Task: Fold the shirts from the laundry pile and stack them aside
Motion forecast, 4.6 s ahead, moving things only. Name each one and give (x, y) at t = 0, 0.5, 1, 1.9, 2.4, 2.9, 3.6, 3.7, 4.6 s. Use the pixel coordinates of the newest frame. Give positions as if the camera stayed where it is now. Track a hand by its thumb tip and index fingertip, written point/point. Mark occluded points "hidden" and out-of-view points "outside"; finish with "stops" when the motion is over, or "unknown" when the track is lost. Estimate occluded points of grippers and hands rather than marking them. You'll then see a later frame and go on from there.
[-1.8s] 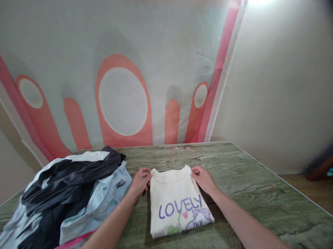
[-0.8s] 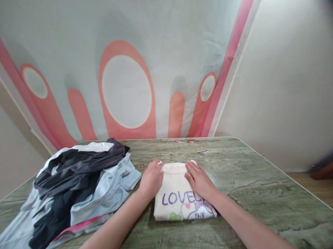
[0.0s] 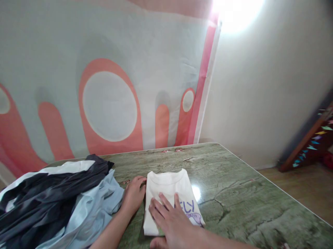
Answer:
white LOVELY print T-shirt: (171, 201) (173, 184) (177, 172) (209, 154) (209, 155) stops
dark purple-gray T-shirt: (55, 190) (55, 190) (55, 190) (55, 190) (55, 190) (55, 190) (106, 189) (126, 192) (163, 194)
left hand: (143, 184)/(148, 180) (145, 186)/(148, 180) (145, 185)/(148, 180) (146, 186)/(149, 180) (146, 190)/(148, 183) (85, 185)/(92, 165) (142, 186)/(150, 184) (158, 199)/(166, 196) (126, 203)/(132, 201)
right hand: outside/(147, 208) (179, 210)/(165, 191) (189, 184)/(177, 177) (220, 164)/(208, 157) unknown

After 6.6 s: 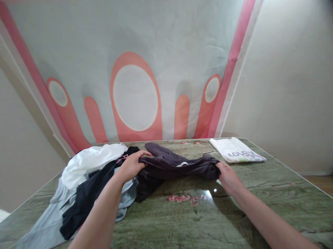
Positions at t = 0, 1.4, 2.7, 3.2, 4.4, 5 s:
dark purple-gray T-shirt: (174, 168) (183, 179) (181, 138) (184, 114) (189, 190) (194, 202)
left hand: (146, 165)/(152, 158) (151, 168)/(152, 164) (132, 114)/(130, 114) unknown
right hand: (215, 163)/(211, 163) (217, 170)/(216, 171) unknown

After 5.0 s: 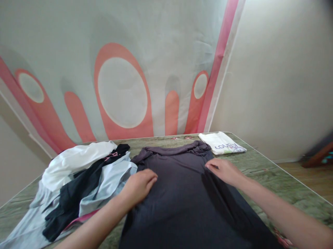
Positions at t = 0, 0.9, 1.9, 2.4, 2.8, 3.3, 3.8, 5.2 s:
dark purple-gray T-shirt: (182, 194) (179, 181) (182, 194) (181, 197) (181, 197) (180, 191) (181, 190) (200, 186)
left hand: (156, 179)/(159, 179) (150, 141)/(151, 136) unknown
right hand: (209, 167)/(206, 169) (196, 138)/(194, 133) (247, 204)/(249, 206) (263, 225)/(256, 212) (255, 218)/(249, 208) (204, 149)/(207, 153) (206, 139)/(207, 137) (230, 195)/(223, 178)

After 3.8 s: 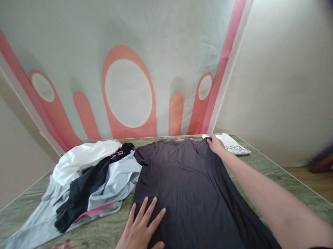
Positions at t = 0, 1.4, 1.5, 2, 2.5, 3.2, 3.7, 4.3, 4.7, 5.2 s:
dark purple-gray T-shirt: (185, 188) (203, 185) (203, 184) (203, 184) (204, 179) (199, 188) (194, 186) (191, 186) (194, 186) (195, 184)
left hand: (163, 241)/(167, 211) (135, 178)/(142, 171) (127, 182)/(136, 176) (148, 167)/(157, 160) (166, 156)/(165, 150) (180, 162)/(180, 154) (169, 163)/(166, 154) (162, 183)/(158, 169) (158, 152)/(157, 151) (154, 147)/(153, 146)
right hand: (210, 139)/(211, 137) (233, 195)/(226, 178) (233, 195)/(226, 178) (228, 200)/(222, 182) (218, 217)/(208, 195) (239, 188)/(238, 177) (221, 178)/(219, 165) (218, 183)/(213, 169) (235, 165)/(233, 161) (240, 149)/(240, 150)

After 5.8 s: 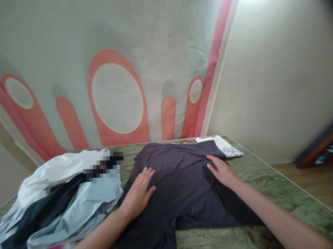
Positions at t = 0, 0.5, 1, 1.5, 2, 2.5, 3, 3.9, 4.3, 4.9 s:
left hand: (152, 185)/(154, 171) (155, 231)/(158, 202) (161, 181)/(165, 170) (154, 169)/(154, 160) (164, 178)/(164, 165) (164, 195)/(166, 179) (169, 183)/(168, 168) (162, 215)/(167, 195) (155, 179)/(160, 172) (150, 151)/(147, 150)
right hand: (209, 164)/(207, 156) (224, 195)/(219, 180) (200, 185)/(196, 174) (201, 189)/(196, 176) (207, 191)/(204, 176) (200, 186)/(195, 173) (190, 182)/(188, 168) (202, 195)/(195, 180) (177, 228)/(165, 207) (157, 246)/(145, 236)

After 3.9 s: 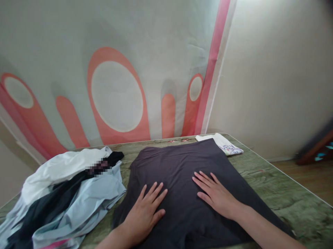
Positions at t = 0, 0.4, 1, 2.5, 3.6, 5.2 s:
dark purple-gray T-shirt: (182, 190) (182, 190) (187, 183) (187, 187) (181, 193) (181, 193)
left hand: (162, 210)/(168, 191) (156, 176)/(160, 169) (150, 149)/(147, 148) (154, 158)/(153, 157) (159, 157)/(159, 151) unknown
right hand: (202, 191)/(195, 177) (177, 222)/(166, 203) (158, 239)/(146, 231) (159, 244)/(148, 229) (192, 169)/(189, 160) (241, 228)/(231, 205)

